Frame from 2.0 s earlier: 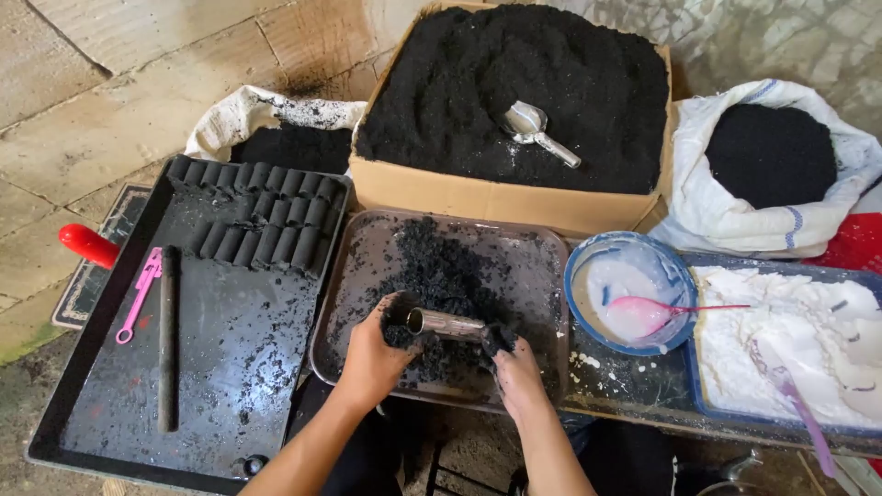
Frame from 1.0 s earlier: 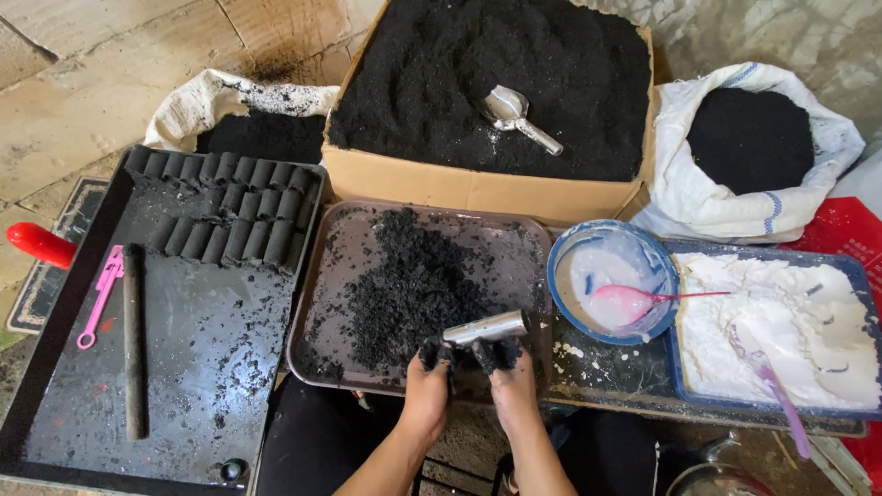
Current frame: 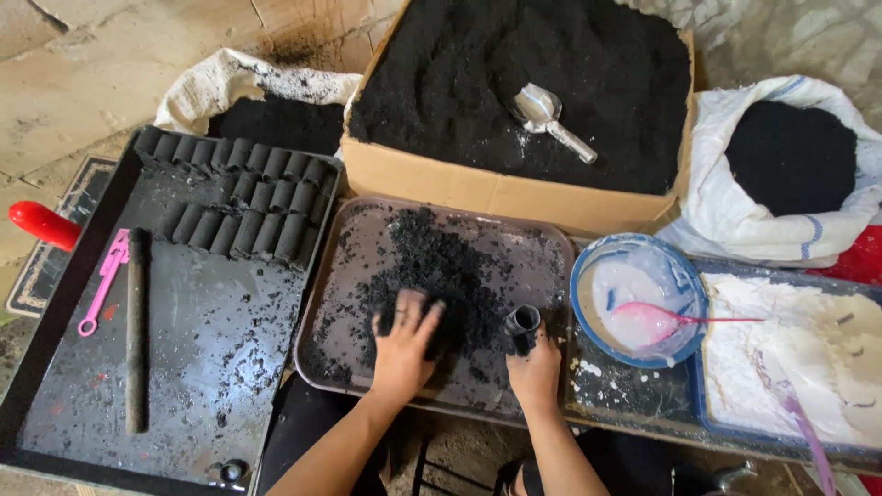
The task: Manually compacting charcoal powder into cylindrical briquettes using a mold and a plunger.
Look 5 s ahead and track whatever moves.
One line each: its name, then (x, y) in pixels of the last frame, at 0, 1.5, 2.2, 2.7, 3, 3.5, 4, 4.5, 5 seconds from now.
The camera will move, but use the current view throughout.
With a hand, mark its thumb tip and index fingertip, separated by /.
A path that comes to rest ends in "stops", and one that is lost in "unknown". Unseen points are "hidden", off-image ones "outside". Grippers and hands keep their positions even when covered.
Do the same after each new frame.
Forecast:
metal tube mold: (524, 327) (507, 318) (507, 319) (506, 318) (506, 318) (505, 316) (501, 320) (507, 317) (507, 315)
left hand: (430, 363)/(440, 302) (415, 295)/(416, 269) (419, 312)/(418, 284) (421, 337)/(426, 297) (406, 320)/(419, 294) (413, 292)/(424, 282) (410, 284)/(421, 270) (404, 279)/(412, 263) (446, 282)/(460, 272)
right hand: (515, 347)/(531, 320) (504, 344)/(514, 323) (502, 341)/(512, 318) (503, 341)/(512, 319) (504, 341)/(513, 315) (502, 343)/(514, 317) (498, 334)/(510, 320) (505, 345)/(512, 330) (503, 335)/(512, 320)

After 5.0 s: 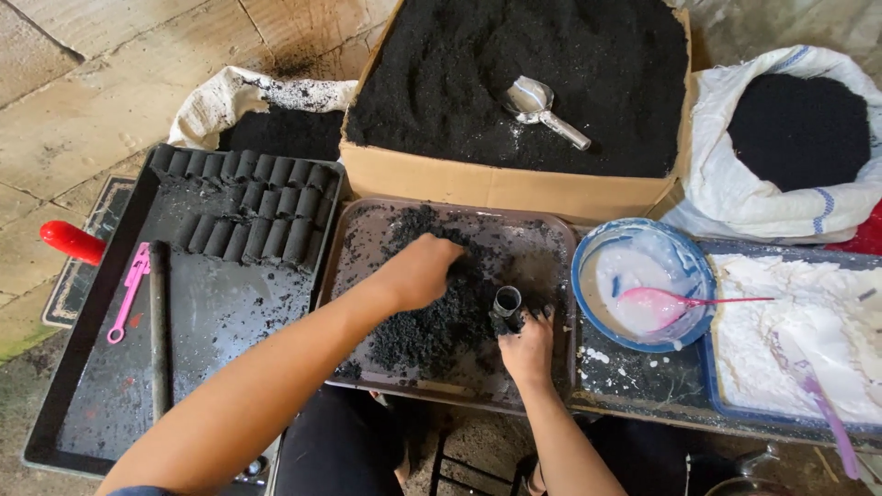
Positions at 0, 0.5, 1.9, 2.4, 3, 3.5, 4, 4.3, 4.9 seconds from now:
left hand: (440, 274)/(455, 263) (488, 283)/(497, 285) (493, 298)/(522, 290) (495, 291)/(512, 284) (435, 319)/(457, 298) (401, 281)/(420, 263) (426, 301)/(438, 271) (399, 325)/(447, 304) (414, 291)/(442, 281)

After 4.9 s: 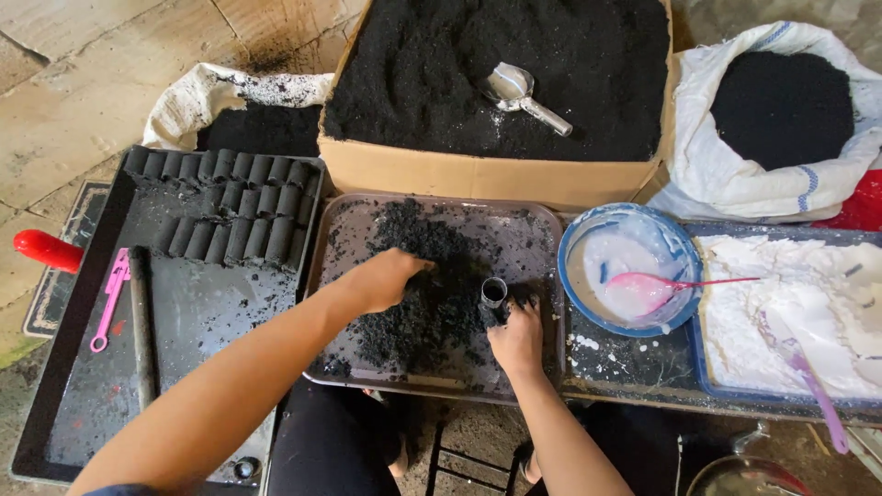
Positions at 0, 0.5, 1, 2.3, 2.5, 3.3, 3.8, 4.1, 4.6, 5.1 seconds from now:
left hand: (398, 285)/(427, 273) (447, 272)/(468, 271) (471, 266)/(482, 273) (477, 284)/(486, 287) (479, 285)/(490, 288) (477, 280)/(508, 254) (447, 319)/(471, 295) (410, 334)/(447, 321) (419, 286)/(437, 287) (467, 277)/(478, 284)

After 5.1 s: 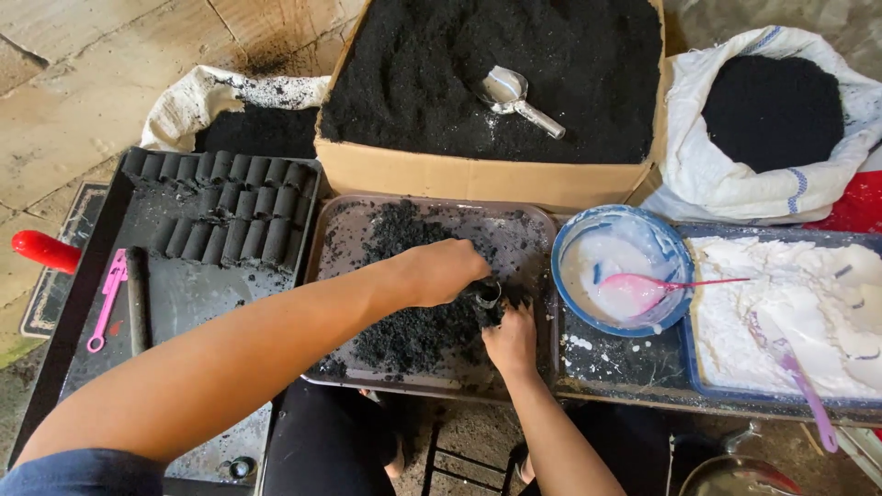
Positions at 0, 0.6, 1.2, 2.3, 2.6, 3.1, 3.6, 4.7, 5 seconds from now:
left hand: (461, 275)/(471, 282) (474, 275)/(480, 281) (473, 275)/(480, 281) (469, 324)/(485, 273) (451, 317)/(469, 288) (403, 324)/(443, 319) (426, 296)/(445, 300) (474, 270)/(484, 279) (473, 269)/(481, 277)
right hand: (483, 318)/(494, 314) (486, 320)/(498, 294) (484, 317)/(497, 308) (489, 318)/(493, 304) (495, 322)/(498, 308) (493, 323)/(497, 308) (492, 321)/(496, 308) (493, 315)/(496, 303) (494, 313)/(496, 298)

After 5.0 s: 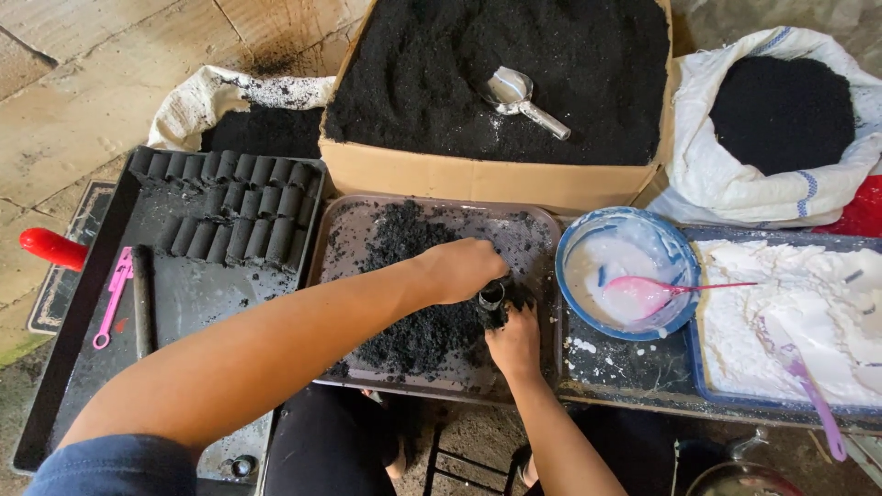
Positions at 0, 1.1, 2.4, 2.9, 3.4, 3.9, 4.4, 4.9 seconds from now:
left hand: (478, 270)/(485, 279) (478, 285)/(478, 280) (432, 305)/(440, 301) (474, 274)/(472, 284) (477, 268)/(475, 278) (477, 277)/(488, 274) (476, 276)/(494, 253) (437, 333)/(463, 306)

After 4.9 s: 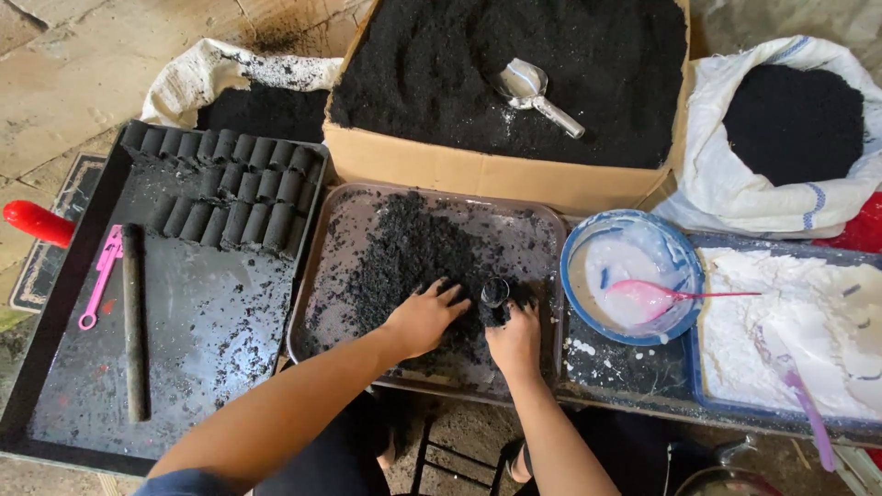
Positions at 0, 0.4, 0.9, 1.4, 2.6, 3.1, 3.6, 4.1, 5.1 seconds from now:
left hand: (438, 330)/(465, 303) (417, 323)/(439, 320) (442, 279)/(453, 286) (485, 264)/(488, 274) (486, 271)/(492, 276) (478, 272)/(490, 270) (479, 311)/(487, 279) (478, 315)/(482, 276) (466, 314)/(475, 283)
right hand: (495, 319)/(499, 312) (497, 322)/(502, 315) (495, 322)/(499, 312) (498, 319)/(501, 308) (489, 323)/(510, 300) (492, 323)/(504, 299) (493, 319)/(498, 307) (495, 332)/(500, 309) (513, 299)/(547, 272)

